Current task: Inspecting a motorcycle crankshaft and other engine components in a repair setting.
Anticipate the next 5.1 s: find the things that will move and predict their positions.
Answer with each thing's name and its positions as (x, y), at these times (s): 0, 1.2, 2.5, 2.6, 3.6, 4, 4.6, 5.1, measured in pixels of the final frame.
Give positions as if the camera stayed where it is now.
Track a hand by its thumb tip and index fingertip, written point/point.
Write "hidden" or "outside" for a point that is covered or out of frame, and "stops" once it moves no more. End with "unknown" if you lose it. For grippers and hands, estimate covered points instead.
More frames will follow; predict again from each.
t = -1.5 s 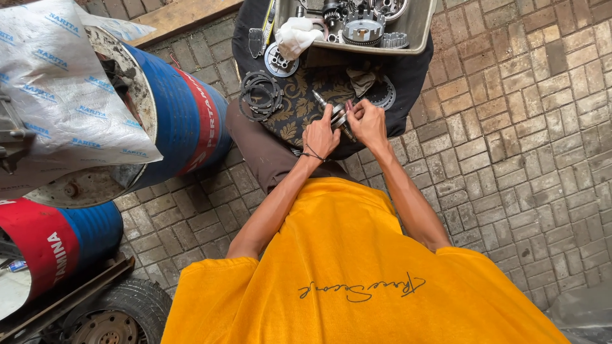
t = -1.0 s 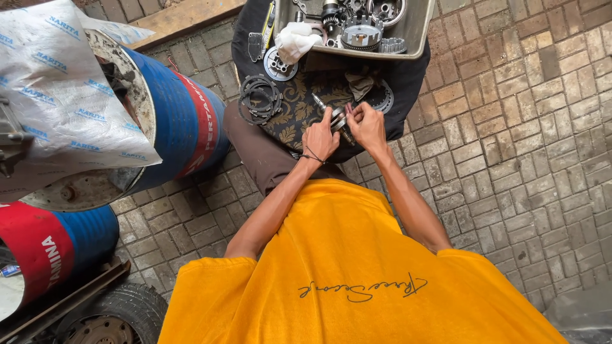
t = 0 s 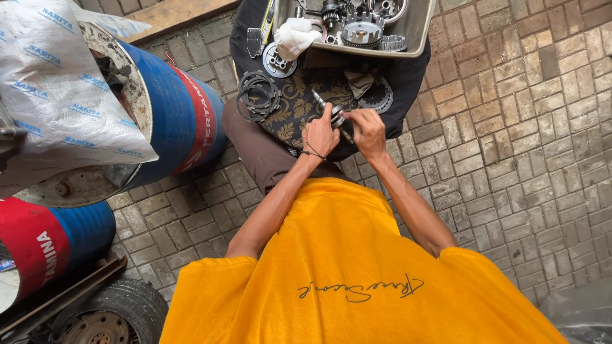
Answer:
right hand: (352, 116)/(347, 116) (355, 117)/(346, 116) (339, 119)/(346, 115) (338, 121)/(344, 116) (337, 121)/(343, 114) (332, 125)/(336, 118) (346, 114)/(348, 102) (334, 125)/(337, 109)

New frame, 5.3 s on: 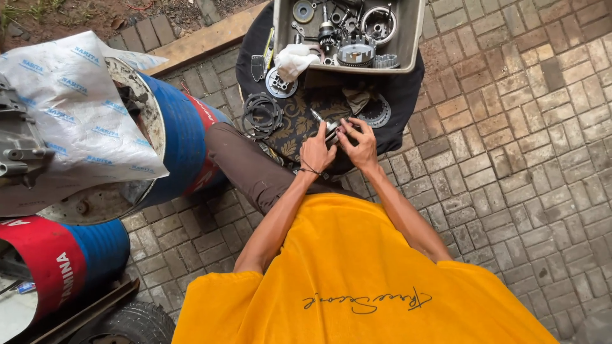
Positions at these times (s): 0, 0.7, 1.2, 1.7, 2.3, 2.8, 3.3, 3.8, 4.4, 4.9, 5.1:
small reddish sandpaper piece: (340, 130) (345, 129) (339, 133) (342, 132) (366, 121) (356, 127) (355, 127) (343, 131) (342, 130) (346, 124) hidden
right hand: (336, 137)/(337, 123) (340, 139)/(340, 125) (335, 142)/(336, 128) (336, 143)/(337, 129) (363, 125)/(372, 109) (350, 132)/(359, 119) (350, 132)/(356, 121) (340, 137)/(344, 128) stops

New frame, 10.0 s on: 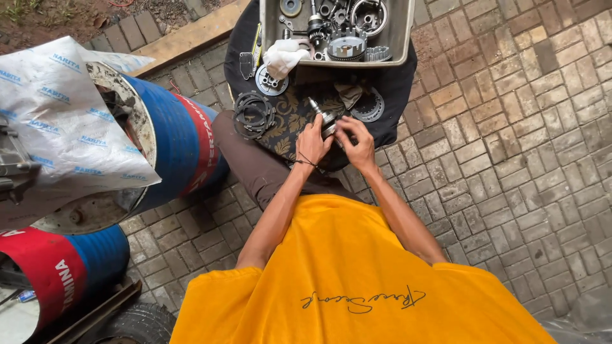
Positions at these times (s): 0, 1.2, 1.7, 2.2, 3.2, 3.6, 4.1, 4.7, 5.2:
right hand: (335, 134)/(334, 125) (331, 130)/(330, 118) (333, 128)/(331, 121) (339, 124)/(337, 116) (342, 125)/(344, 117) stops

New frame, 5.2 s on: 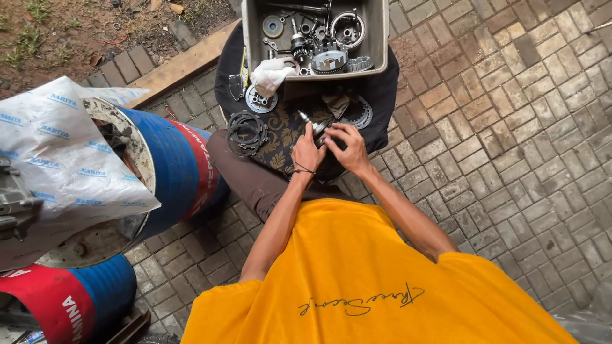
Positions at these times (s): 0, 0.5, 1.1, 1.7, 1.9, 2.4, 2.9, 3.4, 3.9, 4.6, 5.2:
small reddish sandpaper piece: hidden hidden hidden hidden hidden hidden hidden hidden (345, 124) (317, 136) (330, 122)
right hand: (327, 138)/(326, 130) (327, 136)/(326, 129) (326, 140)/(326, 131) (327, 142)/(327, 135) (326, 142)/(326, 136) (327, 139)/(328, 132) (328, 137)/(329, 131) (326, 139)/(326, 132) (347, 121)/(345, 117) (316, 142)/(315, 135) (328, 127)/(325, 122)

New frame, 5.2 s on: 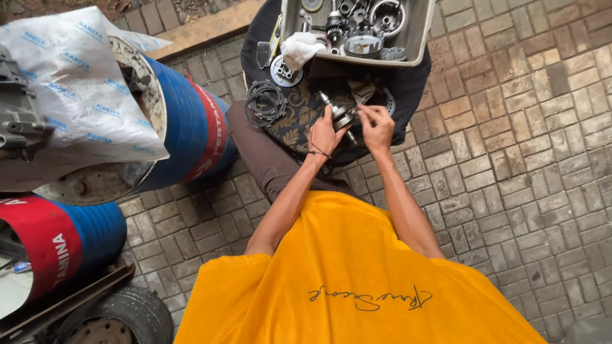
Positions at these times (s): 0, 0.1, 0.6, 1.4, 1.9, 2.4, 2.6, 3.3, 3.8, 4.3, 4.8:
small reddish sandpaper piece: (360, 111) (364, 111) (371, 125) hidden hidden hidden hidden hidden hidden hidden hidden
right hand: (357, 116)/(355, 110) (364, 113)/(362, 107) (387, 111)/(379, 108) (357, 119)/(351, 115) (358, 121)/(349, 118) (359, 120)/(350, 117) (361, 120)/(350, 117) (355, 122)/(346, 121) (355, 120)/(345, 119) (351, 120)/(344, 119) (357, 120)/(344, 118)

